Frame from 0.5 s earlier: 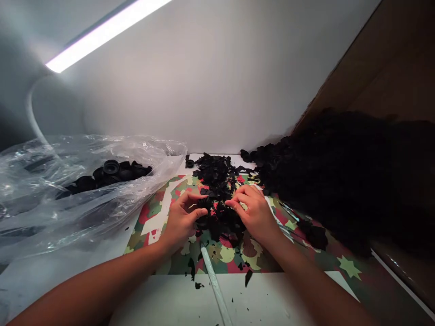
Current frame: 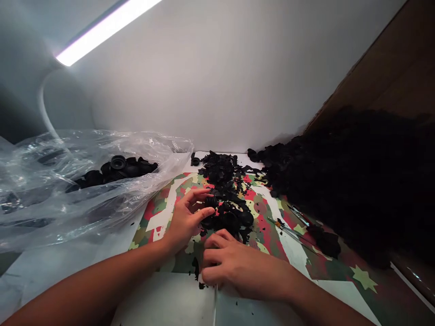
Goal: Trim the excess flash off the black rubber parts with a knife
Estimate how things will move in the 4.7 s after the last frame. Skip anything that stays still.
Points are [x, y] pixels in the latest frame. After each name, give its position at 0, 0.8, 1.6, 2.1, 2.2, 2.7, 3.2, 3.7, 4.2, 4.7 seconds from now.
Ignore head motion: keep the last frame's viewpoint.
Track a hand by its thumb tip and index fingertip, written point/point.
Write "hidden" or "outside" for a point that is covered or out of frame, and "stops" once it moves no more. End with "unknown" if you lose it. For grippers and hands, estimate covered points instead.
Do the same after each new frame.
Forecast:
white-handled craft knife: [215, 303] [256, 200] [254, 199] [280, 197] [297, 209] [269, 246] [264, 253] [256, 267] [278, 207] [260, 220]
black ribbed rubber part: [211, 202] [221, 213] [221, 211] [215, 215] [214, 214] [211, 211] [211, 213] [208, 215] hidden hidden
left hand: [215, 208]/[210, 192] [219, 220]/[216, 204] [218, 219]/[216, 205] [223, 225]/[218, 199] [223, 224]/[218, 203] [218, 217]/[217, 202] [218, 217]/[218, 204] [217, 219]/[218, 206] unknown
right hand: [217, 271]/[213, 285] [228, 208]/[230, 219] [229, 208]/[234, 221] [256, 192]/[239, 209] [275, 189]/[244, 205] [229, 220]/[225, 222] [228, 223]/[225, 225] [225, 225]/[219, 228] [244, 194]/[243, 199] [233, 212]/[230, 217]

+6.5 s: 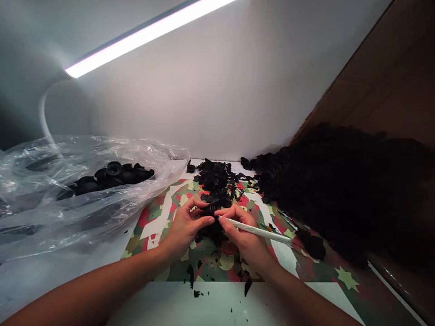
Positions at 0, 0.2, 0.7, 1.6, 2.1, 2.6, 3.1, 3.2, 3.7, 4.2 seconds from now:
white-handled craft knife: [256, 231] [249, 246] [261, 207] [258, 239] [257, 239] [248, 243] [259, 207] [262, 208] [246, 225] [236, 207]
black ribbed rubber part: [210, 210] [208, 214] [207, 214] [210, 211] [212, 212] [205, 214] [199, 202] [202, 207] [210, 215] [215, 222]
left hand: [216, 218]/[207, 208] [217, 218]/[206, 211] [208, 211]/[207, 205] [215, 217]/[210, 205] [218, 222]/[213, 201] [215, 222]/[211, 209] [204, 206]/[202, 193] [203, 204]/[200, 191] [213, 214]/[208, 210] [217, 224]/[215, 227]
right hand: [222, 216]/[223, 226] [222, 217]/[221, 225] [255, 195]/[253, 202] [223, 220]/[223, 224] [222, 218]/[222, 222] [223, 211]/[217, 213] [240, 208]/[243, 215] [236, 214]/[238, 221] [219, 221]/[226, 230] [220, 215]/[222, 225]

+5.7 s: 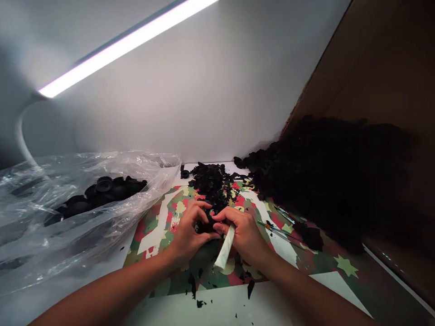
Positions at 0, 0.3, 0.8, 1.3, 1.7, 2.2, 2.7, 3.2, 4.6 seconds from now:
white-handled craft knife: [226, 245] [231, 242] [229, 230] [228, 220] [235, 246] [232, 256] [228, 253] [225, 250] [247, 206]
black ribbed rubber part: [207, 223] [206, 223] [208, 220] [204, 224] [205, 226] [207, 230] [203, 219] [206, 223] [202, 215]
left hand: [220, 231]/[207, 221] [217, 229]/[216, 215] [212, 224]/[210, 217] [210, 221]/[207, 219] [211, 224]/[210, 223] [211, 229]/[213, 231] [207, 217]/[205, 212] [215, 229]/[213, 217] [206, 214]/[206, 205]
right hand: [216, 221]/[213, 223] [217, 219]/[216, 222] [215, 218]/[213, 218] [228, 206]/[228, 210] [217, 218]/[215, 221] [215, 227]/[218, 231] [219, 218]/[221, 221] [217, 221]/[215, 225] [235, 197]/[230, 211]

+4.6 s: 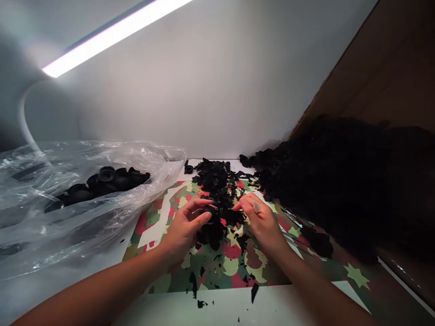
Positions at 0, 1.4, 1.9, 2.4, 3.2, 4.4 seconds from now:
white-handled craft knife: [256, 207] [243, 232] [267, 242] [260, 249] [248, 272] [256, 267]
black ribbed rubber part: [207, 214] [216, 229] [211, 217] [210, 219] stops
left hand: [212, 213]/[211, 204] [222, 235]/[213, 223] [216, 221]/[208, 211] [216, 223]/[210, 211] [219, 229]/[213, 217] [218, 228]/[211, 219]
right hand: [243, 197]/[236, 211] [231, 211]/[226, 214] [229, 219]/[229, 227] [226, 225]/[222, 229] [228, 223]/[225, 234] [226, 229]/[220, 236]

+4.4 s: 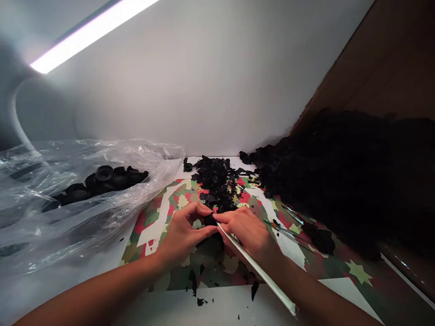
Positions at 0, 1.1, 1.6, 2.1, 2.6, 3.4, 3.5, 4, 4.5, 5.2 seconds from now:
white-handled craft knife: [256, 266] [265, 230] [254, 253] [258, 216] [244, 242] [255, 205] [242, 201] [246, 197] [246, 212] [198, 215]
black ribbed rubber part: [209, 220] [213, 216] [211, 219] [211, 232] [212, 223] [214, 218] [213, 218] [215, 216] [213, 222] [206, 209]
left hand: [217, 227]/[210, 217] [216, 219]/[214, 207] [218, 222]/[214, 213] [215, 228]/[202, 229] [219, 227]/[210, 224] [216, 226]/[216, 207] [217, 226]/[216, 209] [217, 223]/[215, 211] [216, 223]/[215, 220] [208, 211]/[208, 208]
right hand: [225, 227]/[218, 234] [226, 216]/[230, 227] [226, 217]/[221, 224] [238, 203]/[235, 211] [226, 213]/[219, 216] [233, 201]/[232, 224] [224, 209]/[224, 227] [225, 212]/[239, 229] [223, 218]/[219, 216] [216, 210]/[210, 216]

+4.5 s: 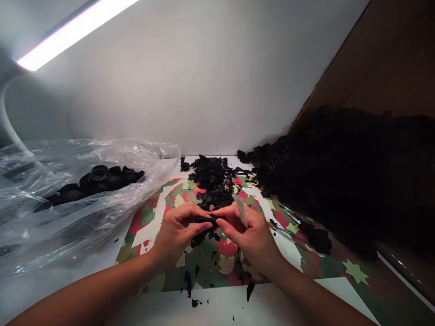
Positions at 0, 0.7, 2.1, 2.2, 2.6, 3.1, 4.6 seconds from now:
white-handled craft knife: [241, 212] [193, 215] [213, 208] [250, 178] [272, 204] [258, 233] [269, 224]
black ribbed rubber part: [207, 222] [201, 209] [201, 218] [199, 218] [197, 215] [202, 217] [203, 216]
left hand: [211, 223]/[210, 220] [203, 211]/[203, 208] [208, 219]/[208, 217] [208, 217]/[208, 216] [205, 213]/[204, 212] [206, 215]/[206, 213] [207, 218]/[208, 208]
right hand: [218, 218]/[214, 216] [211, 210]/[206, 216] [223, 202]/[222, 209] [233, 191]/[233, 200] [237, 196]/[221, 202] [216, 220]/[219, 226] [226, 200]/[226, 206]

